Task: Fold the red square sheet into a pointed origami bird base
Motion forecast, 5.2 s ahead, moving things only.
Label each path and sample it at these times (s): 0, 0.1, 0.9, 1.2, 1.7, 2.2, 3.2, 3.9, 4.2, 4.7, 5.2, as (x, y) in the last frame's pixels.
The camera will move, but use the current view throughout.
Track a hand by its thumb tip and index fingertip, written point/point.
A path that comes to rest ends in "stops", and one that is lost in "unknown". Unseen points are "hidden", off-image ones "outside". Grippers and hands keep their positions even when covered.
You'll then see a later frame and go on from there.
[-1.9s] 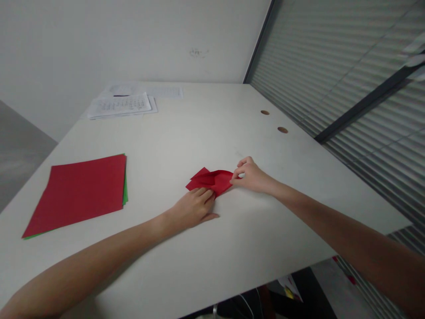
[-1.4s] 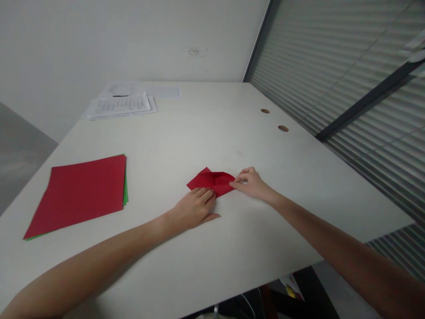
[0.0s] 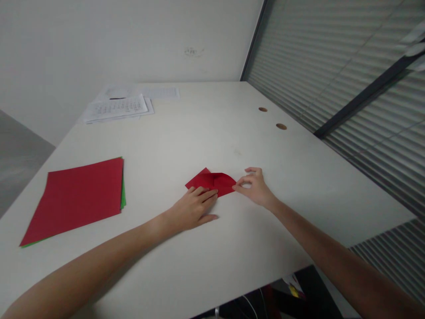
folded red origami paper: (211, 183) (211, 183) (209, 183) (203, 184) (203, 188) (198, 185) stops
left hand: (218, 218)/(219, 197) (218, 217)/(221, 195) (208, 198)/(207, 197) (210, 201)/(209, 202) (226, 232)/(220, 201) (222, 220)/(214, 193) (218, 216)/(212, 194) stops
right hand: (232, 187)/(234, 187) (233, 187)/(234, 187) (220, 192)/(223, 192) (224, 192)/(224, 194) (227, 188)/(227, 188) (217, 181)/(220, 184) (221, 181)/(222, 184) (221, 181)/(223, 184) (222, 182)/(223, 183) (224, 181)/(224, 181) (231, 175)/(229, 175)

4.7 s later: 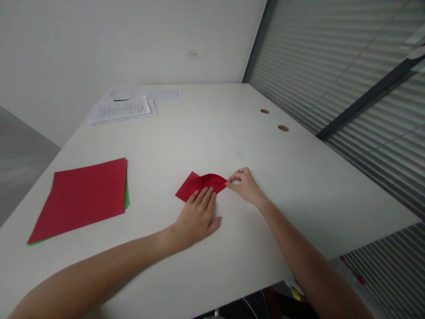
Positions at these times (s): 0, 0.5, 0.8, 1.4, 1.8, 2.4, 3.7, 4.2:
right hand: (226, 183)/(226, 182) (233, 176)/(231, 177) (228, 183)/(227, 182) (233, 179)/(230, 179) (228, 183)/(228, 183) (225, 182)/(226, 180) (228, 182)/(228, 182) (217, 206)/(211, 194)

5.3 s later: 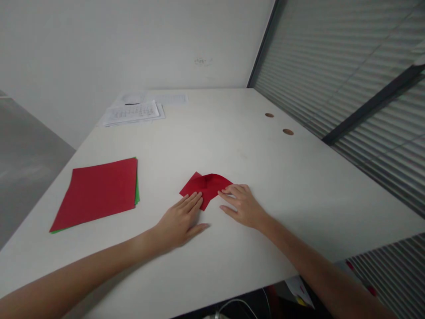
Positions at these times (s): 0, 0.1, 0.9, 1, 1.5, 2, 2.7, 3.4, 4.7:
folded red origami paper: (205, 188) (205, 188) (206, 191) (206, 190) (205, 185) (206, 191) (205, 189) (209, 197) (204, 203)
left hand: (206, 226)/(205, 199) (195, 216)/(197, 198) (179, 203)/(189, 199) (176, 203)/(187, 198) (179, 209)/(189, 197) (181, 210)/(189, 199) (210, 231)/(211, 204) (201, 199)/(211, 188) (189, 203)/(193, 202)
right hand: (221, 206)/(217, 194) (221, 207)/(218, 194) (215, 214)/(213, 195) (215, 215)/(213, 195) (186, 225)/(190, 197) (207, 223)/(208, 200) (216, 218)/(213, 198) (219, 185)/(217, 186) (218, 209)/(213, 195)

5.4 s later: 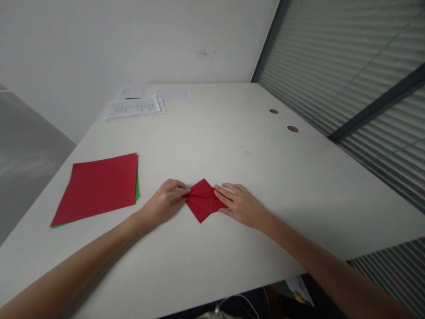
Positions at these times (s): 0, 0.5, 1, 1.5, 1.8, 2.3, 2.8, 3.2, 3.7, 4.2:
left hand: (185, 197)/(192, 193) (205, 200)/(214, 192) (216, 208)/(224, 193) (216, 209)/(227, 198) (217, 209)/(228, 197) (219, 213)/(226, 196) (218, 212)/(225, 196) (217, 209)/(222, 192) (213, 205)/(221, 192) (213, 205)/(221, 192)
right hand: (218, 209)/(214, 193) (218, 210)/(213, 194) (220, 211)/(218, 195) (237, 202)/(232, 194) (233, 202)/(229, 202) (243, 206)/(231, 201) (240, 201)/(233, 192) (235, 214)/(235, 201) (236, 200)/(234, 192) (246, 207)/(242, 204)

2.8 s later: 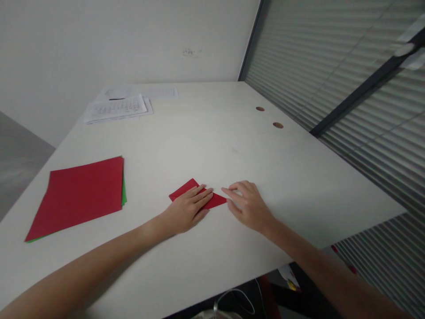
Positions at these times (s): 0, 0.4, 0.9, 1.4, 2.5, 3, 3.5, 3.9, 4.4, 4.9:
left hand: (208, 211)/(214, 194) (206, 208)/(211, 190) (202, 204)/(210, 190) (202, 204)/(210, 191) (203, 205)/(212, 194) (204, 204)/(213, 192) (202, 204)/(209, 189) (202, 205)/(208, 189) (201, 204)/(202, 197) (201, 203)/(205, 186)
right hand: (228, 199)/(222, 190) (224, 211)/(225, 198) (225, 197)/(223, 189) (235, 204)/(232, 201) (218, 204)/(216, 192) (218, 207)/(214, 195) (212, 212)/(213, 194) (212, 213)/(214, 194) (207, 197)/(204, 188) (205, 191)/(202, 181)

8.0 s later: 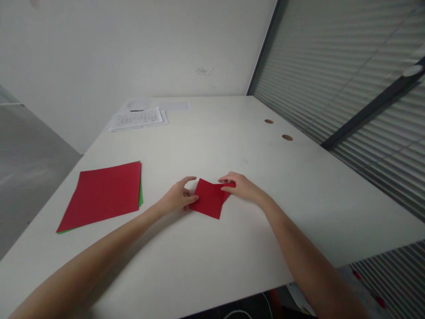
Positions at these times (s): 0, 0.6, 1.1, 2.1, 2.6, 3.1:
folded red origami paper: (211, 197) (211, 199) (210, 196) (207, 182) (208, 193) (210, 191)
left hand: (200, 197)/(197, 180) (213, 217)/(212, 196) (212, 214)/(211, 191) (202, 199)/(205, 194) (201, 189)/(198, 184) (196, 181)/(204, 171)
right hand: (222, 188)/(218, 182) (219, 186)/(216, 183) (218, 193)/(208, 192) (215, 194)/(209, 190) (211, 195)/(207, 191) (206, 191)/(207, 171)

